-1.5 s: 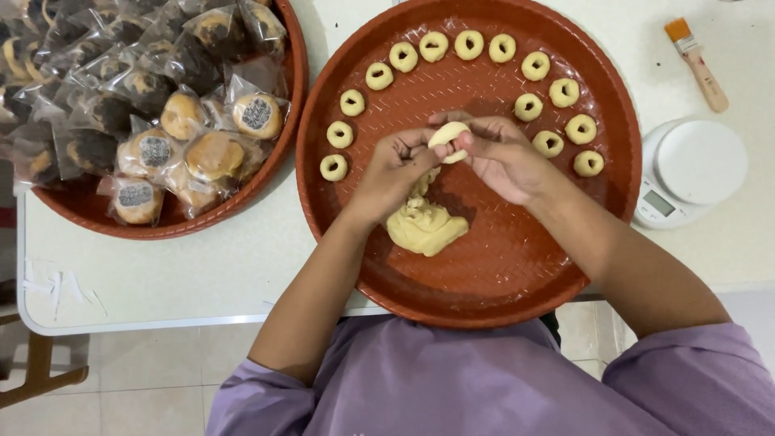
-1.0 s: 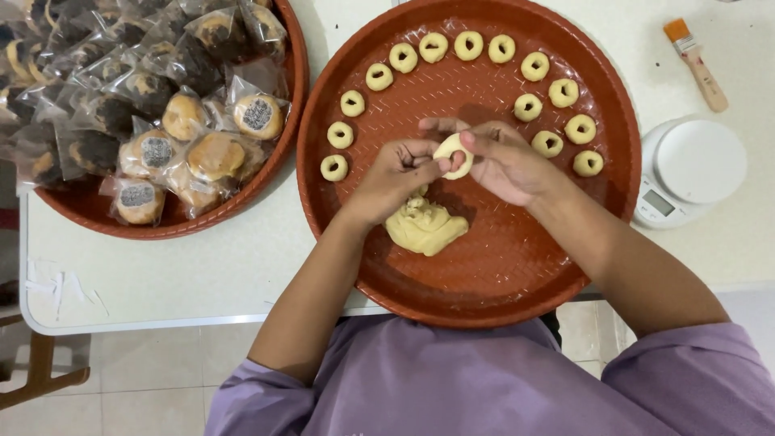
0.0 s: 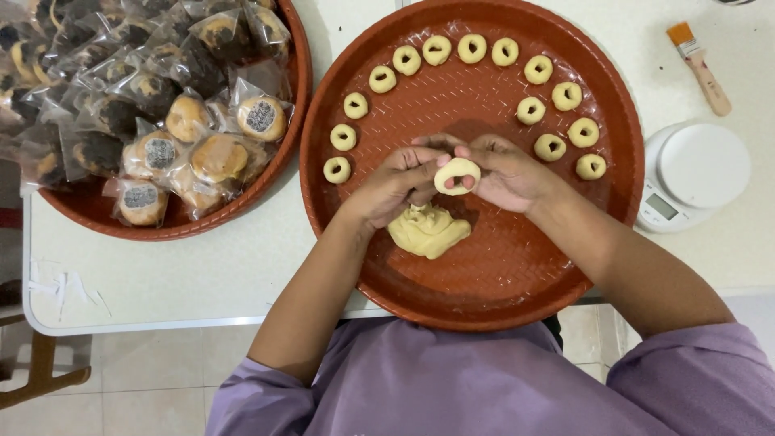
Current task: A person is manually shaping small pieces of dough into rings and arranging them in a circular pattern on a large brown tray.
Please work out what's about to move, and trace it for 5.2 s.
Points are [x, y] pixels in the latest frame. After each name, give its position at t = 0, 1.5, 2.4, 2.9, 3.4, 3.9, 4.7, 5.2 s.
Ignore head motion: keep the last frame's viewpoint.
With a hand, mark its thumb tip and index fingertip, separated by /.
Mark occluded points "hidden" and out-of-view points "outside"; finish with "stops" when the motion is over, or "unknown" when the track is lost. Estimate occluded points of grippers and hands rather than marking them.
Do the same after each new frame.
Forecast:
pale yellow dough ring: [457, 176] [450, 152] [440, 141] [447, 132] [442, 148] [429, 150] [450, 148] [447, 151]
left hand: [449, 159]/[442, 182] [435, 140]/[432, 160] [419, 127]/[427, 146] [441, 137]/[453, 136] [432, 131]/[435, 152] [422, 124]/[433, 156] [437, 133]/[441, 166] [432, 128]/[430, 169]
right hand: [462, 139]/[456, 172] [433, 176]/[447, 121] [446, 144]/[453, 103] [456, 133]/[475, 90] [449, 137]/[438, 131] [440, 154]/[435, 130] [427, 172]/[439, 120] [427, 165]/[441, 126]

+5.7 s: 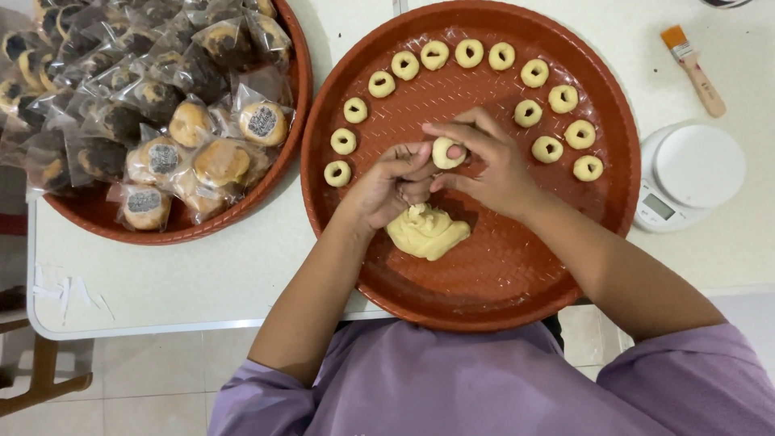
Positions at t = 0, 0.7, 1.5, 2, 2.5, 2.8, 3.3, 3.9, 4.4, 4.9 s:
pale yellow dough ring: [448, 153] [443, 160] [447, 149] [442, 141] [447, 141] [442, 145] [446, 153] [449, 164] [450, 176] [446, 165]
left hand: [430, 144]/[423, 166] [428, 142]/[421, 171] [425, 137]/[434, 157] [441, 135]/[446, 158] [439, 137]/[446, 161] [446, 144]/[447, 163] [448, 150]/[448, 169] [444, 153]/[444, 178] [437, 152]/[437, 185] [431, 146]/[427, 171]
right hand: [426, 186]/[430, 127] [431, 184]/[437, 135] [425, 179]/[437, 121] [444, 139]/[431, 131] [446, 143]/[443, 143] [444, 145]/[442, 137] [439, 164]/[432, 144] [470, 134]/[448, 170] [464, 161]/[455, 184] [457, 156]/[438, 165]

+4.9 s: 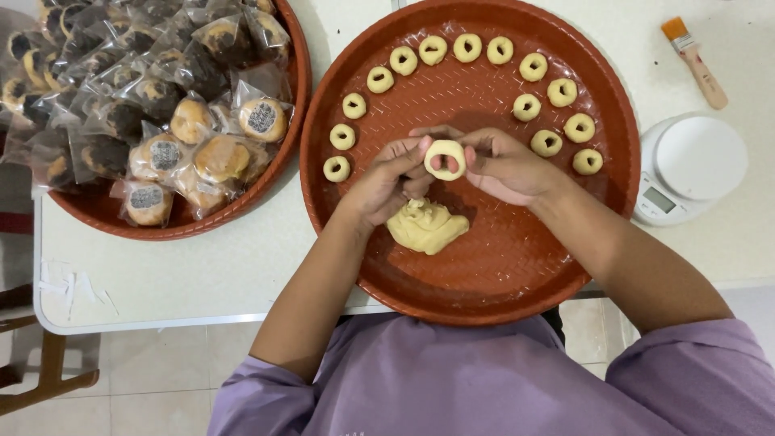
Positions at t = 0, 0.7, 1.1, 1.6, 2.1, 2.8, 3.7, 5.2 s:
left hand: [429, 141]/[425, 166] [425, 144]/[427, 164] [430, 145]/[431, 166] [441, 143]/[434, 174] [447, 149]/[444, 178] [426, 153]/[427, 162] [426, 160]/[438, 183] [432, 136]/[436, 155]
right hand: [455, 151]/[437, 160] [458, 175]/[439, 169] [474, 135]/[456, 170] [455, 142]/[460, 175] [457, 141]/[445, 168] [459, 159]/[446, 158] [467, 174]/[453, 179] [452, 143]/[442, 129]

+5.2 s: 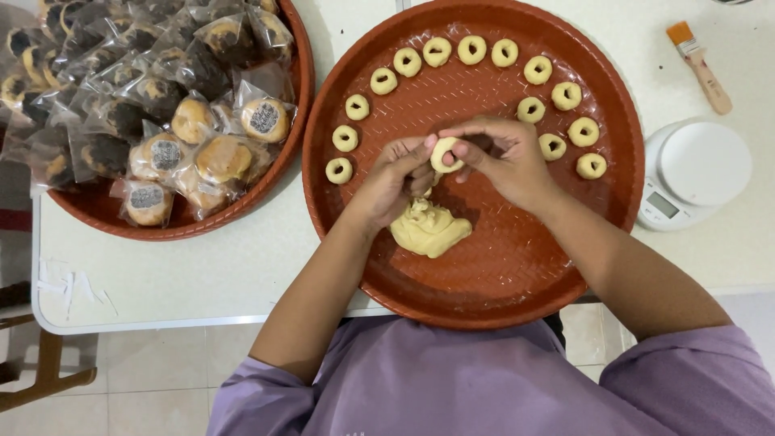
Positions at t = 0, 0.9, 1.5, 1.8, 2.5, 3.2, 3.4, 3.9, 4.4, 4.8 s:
pale yellow dough ring: [447, 155] [449, 141] [448, 141] [449, 142] [448, 152] [452, 135] [447, 137] [452, 135] [443, 149] [451, 149]
left hand: [434, 139]/[438, 158] [444, 142]/[452, 146] [448, 143]/[453, 149] [445, 139]/[454, 150] [432, 145]/[434, 162] [457, 151]/[444, 138] [451, 142]/[445, 132] [449, 144]/[448, 136] [452, 150]/[452, 149] [450, 154]/[452, 149]
right hand: [454, 147]/[444, 132] [460, 131]/[442, 117] [447, 146]/[446, 144] [449, 149]/[451, 146] [454, 154]/[444, 148] [454, 143]/[455, 132] [447, 147]/[448, 136] [455, 148]/[456, 142] [454, 150]/[447, 170] [466, 143]/[454, 158]

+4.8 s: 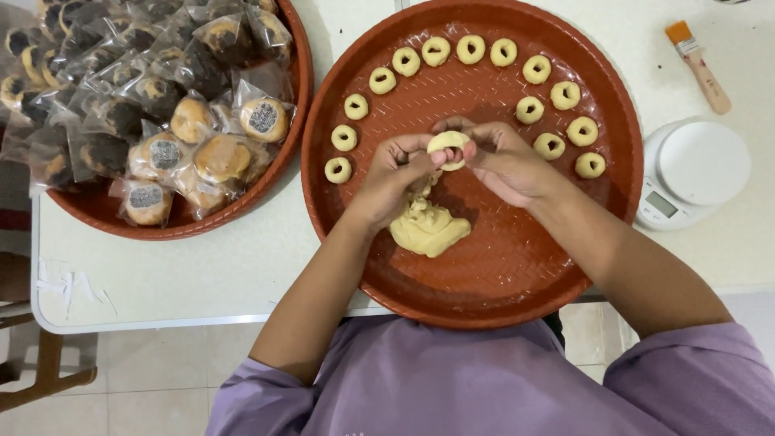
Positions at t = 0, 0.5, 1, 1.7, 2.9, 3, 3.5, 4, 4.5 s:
pale yellow dough ring: [449, 149] [450, 152] [451, 144] [447, 144] [481, 102] [499, 91] [507, 87] stops
left hand: [449, 154]/[451, 149] [436, 143]/[445, 158] [436, 142]/[445, 158] [420, 136]/[427, 153] [414, 126]/[429, 134] [422, 133]/[428, 141] [432, 143]/[431, 159] [402, 129]/[407, 151] [453, 176]/[424, 155]
right hand: [465, 144]/[453, 158] [465, 135]/[454, 157] [466, 136]/[458, 149] [460, 135]/[447, 128] [466, 125]/[481, 81] [479, 107]/[502, 71] [490, 99]/[513, 70] [467, 124]/[461, 94] [441, 185]/[424, 176]

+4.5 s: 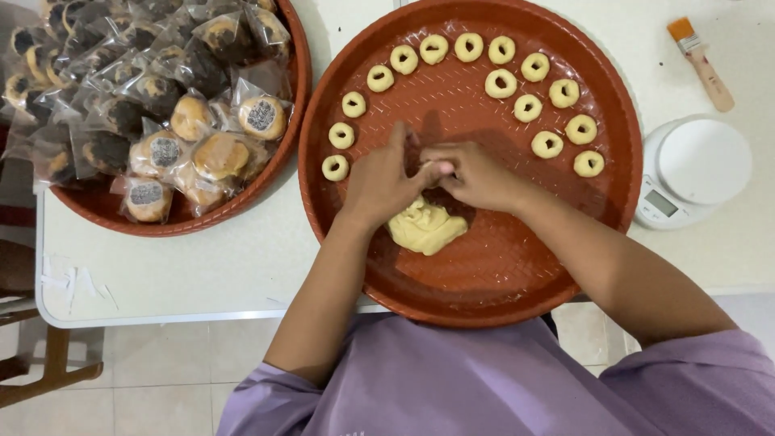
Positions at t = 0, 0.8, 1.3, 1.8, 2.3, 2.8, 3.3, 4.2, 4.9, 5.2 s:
small piece of yellow dough: hidden [488, 98] [472, 119] [497, 147] [455, 131] [438, 141] [431, 148] [446, 150] [525, 86] [486, 121]
left hand: [448, 173]/[420, 152] [439, 172]/[416, 155] [426, 140]/[410, 155] [425, 139]/[418, 150] [422, 133]/[416, 141] [445, 158]/[433, 142] [439, 152]/[429, 153] [445, 163]/[435, 160] [431, 144]/[424, 144] [430, 149]/[425, 146]
right hand: [438, 183]/[420, 174] [486, 90]/[479, 78] [458, 116]/[452, 135] [501, 90]/[491, 142] [448, 124]/[439, 103] [441, 139]/[437, 126] [430, 161]/[419, 131] [445, 140]/[438, 146] [544, 51]/[523, 91] [488, 104]/[478, 105]

